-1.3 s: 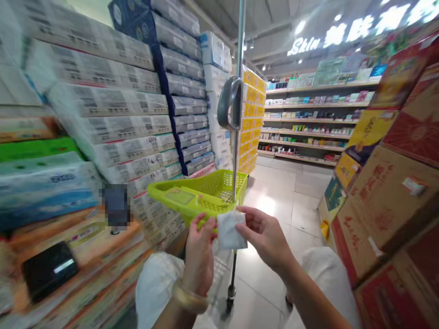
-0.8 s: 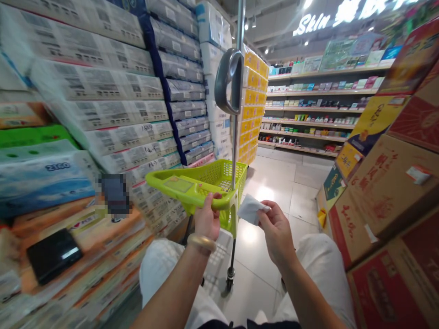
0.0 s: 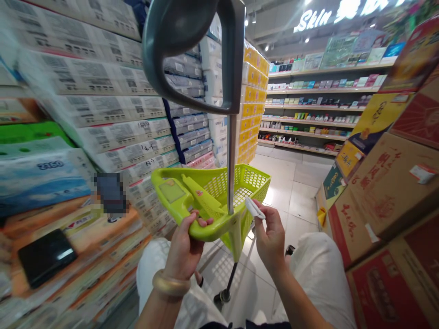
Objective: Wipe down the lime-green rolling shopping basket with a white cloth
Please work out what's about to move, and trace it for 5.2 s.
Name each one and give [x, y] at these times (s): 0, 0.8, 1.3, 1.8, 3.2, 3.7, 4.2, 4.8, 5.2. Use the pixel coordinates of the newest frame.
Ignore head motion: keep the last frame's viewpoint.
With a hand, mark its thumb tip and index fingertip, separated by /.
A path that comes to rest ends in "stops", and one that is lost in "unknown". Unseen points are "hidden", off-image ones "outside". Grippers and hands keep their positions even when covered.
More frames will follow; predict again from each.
lime-green shopping cart: [216, 196] [239, 197] [239, 198] [232, 195] stops
white cloth: [255, 210] [223, 214] [225, 216] [229, 210] [220, 212] [219, 213] [222, 213] [235, 212] [231, 214]
left hand: [196, 216]/[196, 213] [220, 197]/[214, 179] [218, 196]/[214, 190] [216, 195]/[212, 192] [213, 192]/[213, 192] [213, 193]/[212, 191] [213, 193]/[212, 192] [210, 193]/[208, 191] [209, 192]/[205, 189]
right hand: [256, 215]/[256, 212] [232, 221]/[218, 209] [229, 227]/[220, 213] [236, 222]/[225, 211] [229, 223]/[217, 209] [227, 225]/[215, 210] [230, 224]/[218, 211] [243, 222]/[230, 209] [238, 223]/[226, 210]

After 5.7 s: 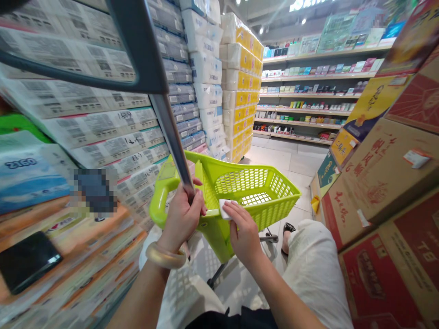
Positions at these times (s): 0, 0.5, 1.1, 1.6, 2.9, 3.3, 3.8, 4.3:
white cloth: [225, 208] [228, 210] [236, 206] [244, 204] [233, 210] [237, 209] [245, 205] [234, 212]
left hand: [205, 190]/[201, 185] [195, 206]/[166, 188] [224, 224]/[227, 207] [223, 223]/[226, 208] [221, 222]/[226, 208] stops
right hand: [232, 220]/[218, 206] [237, 221]/[224, 207] [246, 217]/[233, 204] [251, 216]/[239, 204] [241, 219]/[230, 204] [245, 218]/[233, 203] [250, 215]/[240, 201] [242, 219]/[230, 204]

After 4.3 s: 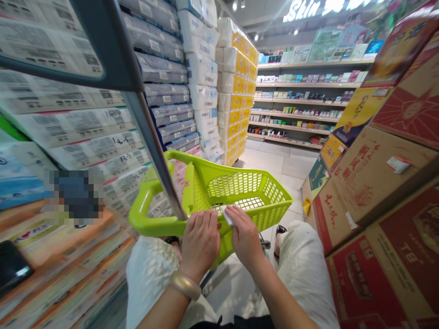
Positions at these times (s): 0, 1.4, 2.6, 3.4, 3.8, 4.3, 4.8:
white cloth: [228, 217] [230, 215] [231, 218] [236, 216] [238, 216] [233, 217] [237, 215]
left hand: [213, 227]/[218, 215] [222, 227]/[222, 218] [215, 228]/[218, 218] stops
right hand: [236, 224]/[223, 209] [239, 224]/[227, 211] [241, 227]/[228, 214] [244, 225]/[233, 211] stops

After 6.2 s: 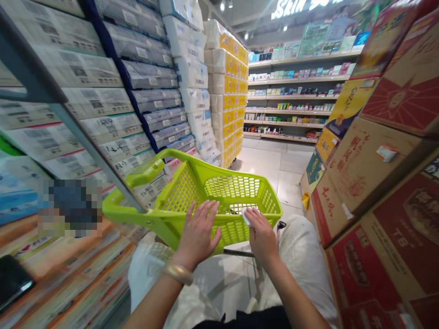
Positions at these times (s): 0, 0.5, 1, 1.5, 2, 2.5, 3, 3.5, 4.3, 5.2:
lime-green shopping cart: [209, 199] [211, 199] [210, 200] [210, 200] [211, 200] [210, 200] [210, 200] [210, 200] [212, 201] [221, 197]
white cloth: [246, 217] [253, 218] [256, 220] [258, 219] [258, 220] [262, 221] [262, 222] [264, 222] [253, 224] [270, 223]
left hand: [217, 226]/[220, 205] [223, 231]/[228, 212] [223, 233]/[228, 216] [223, 234]/[228, 217] [222, 235]/[228, 219] [222, 234]/[227, 219] [222, 234]/[227, 219] [220, 234]/[225, 219] [222, 236]/[228, 221] [227, 229]/[236, 216]
right hand: [254, 226]/[242, 212] [259, 227]/[248, 213] [262, 230]/[250, 215] [265, 230]/[254, 215] [265, 231]/[254, 215] [269, 232]/[258, 217] [268, 233]/[258, 217] [270, 232]/[259, 217] [260, 234]/[250, 219] [278, 234]/[267, 219]

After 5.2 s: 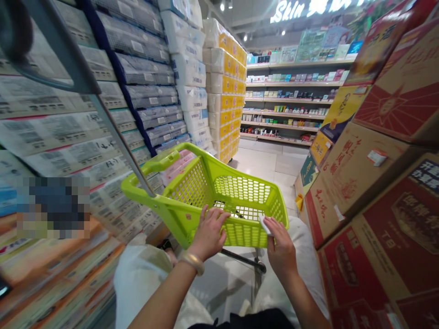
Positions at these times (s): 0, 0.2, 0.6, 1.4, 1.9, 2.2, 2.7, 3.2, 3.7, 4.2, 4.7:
white cloth: [265, 225] [265, 226] [249, 226] [243, 234] [237, 234] [236, 238] [244, 250] [237, 253] [249, 239] [243, 241] [247, 242]
left hand: [221, 230]/[231, 218] [219, 227]/[230, 215] [219, 222]/[227, 211] [221, 217]/[223, 215] [218, 215]/[218, 216] [223, 219]/[224, 211] [224, 222]/[223, 218] [219, 223]/[223, 212] [231, 254]/[234, 233] [231, 249]/[227, 241] [233, 253]/[229, 246]
right hand: [272, 235]/[262, 220] [274, 237]/[263, 222] [257, 235]/[245, 220] [253, 241]/[237, 231] [247, 241]/[230, 231] [247, 246]/[230, 234] [257, 259]/[239, 247] [249, 261]/[229, 250] [258, 249]/[241, 237] [252, 249]/[237, 238] [257, 251]/[242, 239]

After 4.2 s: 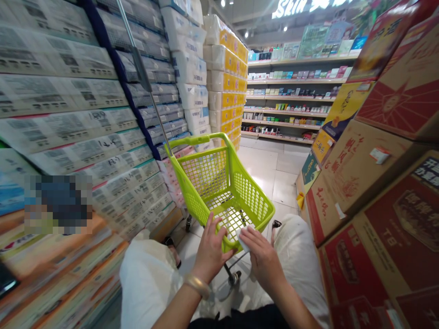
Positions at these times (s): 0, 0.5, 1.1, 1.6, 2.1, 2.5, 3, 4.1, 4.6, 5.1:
white cloth: [244, 239] [248, 240] [238, 242] [237, 240] [228, 243] [243, 234] [238, 237] [255, 229] [256, 230] [253, 230]
left hand: [232, 246]/[228, 238] [234, 249]/[230, 243] [230, 245]/[226, 238] [227, 243]/[223, 236] [226, 243]/[223, 237] [225, 244]/[222, 237] [223, 245]/[220, 237] [211, 235]/[213, 239] [209, 235]/[214, 236] [207, 235]/[213, 237]
right hand: [253, 246]/[238, 235] [257, 248]/[243, 236] [249, 250]/[233, 240] [247, 248]/[232, 236] [239, 249]/[223, 240] [251, 243]/[237, 230] [248, 245]/[234, 233] [262, 238]/[250, 225] [263, 239]/[251, 225] [259, 240]/[247, 227]

